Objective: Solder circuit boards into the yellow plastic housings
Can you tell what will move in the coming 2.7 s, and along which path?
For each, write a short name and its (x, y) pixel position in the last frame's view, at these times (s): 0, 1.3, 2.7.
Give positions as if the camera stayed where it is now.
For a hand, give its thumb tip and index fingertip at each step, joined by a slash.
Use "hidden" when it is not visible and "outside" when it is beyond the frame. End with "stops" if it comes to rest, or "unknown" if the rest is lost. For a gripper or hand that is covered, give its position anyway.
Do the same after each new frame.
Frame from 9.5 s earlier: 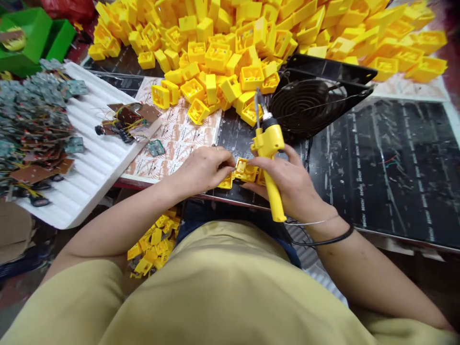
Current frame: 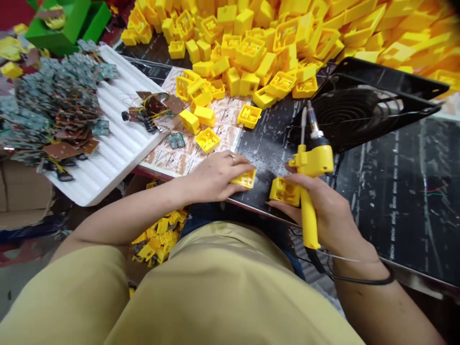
yellow soldering gun: (311, 172) (296, 170) (284, 165)
yellow plastic housing: (285, 192) (270, 185) (261, 180)
yellow plastic housing: (244, 178) (242, 156) hidden
left hand: (247, 186)/(254, 170) (233, 155)/(241, 144) (250, 164)/(241, 168)
right hand: (272, 201)/(283, 178) (267, 195)/(269, 178) (247, 181)/(253, 176)

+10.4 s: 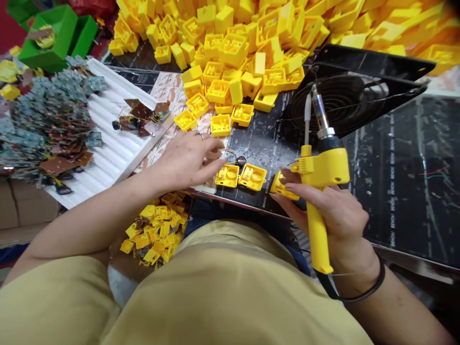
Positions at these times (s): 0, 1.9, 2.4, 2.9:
yellow soldering gun: (321, 180) (332, 214) (330, 211) (329, 209)
left hand: (221, 160)/(219, 153) (241, 167)/(240, 169) (242, 161)/(241, 158) (248, 172)/(247, 176)
right hand: (274, 194)/(284, 186) (321, 229)/(329, 228) unknown

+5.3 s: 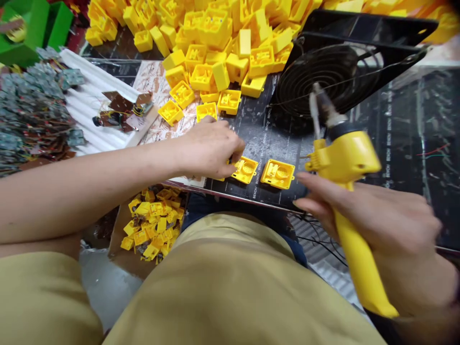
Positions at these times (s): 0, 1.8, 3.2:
yellow soldering gun: (345, 172) (348, 177) (312, 188)
yellow plastic housing: (244, 170) (243, 157) (243, 157)
left hand: (230, 162)/(228, 162) (226, 151)/(228, 153) (230, 149)/(231, 150)
right hand: (304, 199)/(302, 179) (341, 183)/(377, 148) (305, 204)/(311, 181)

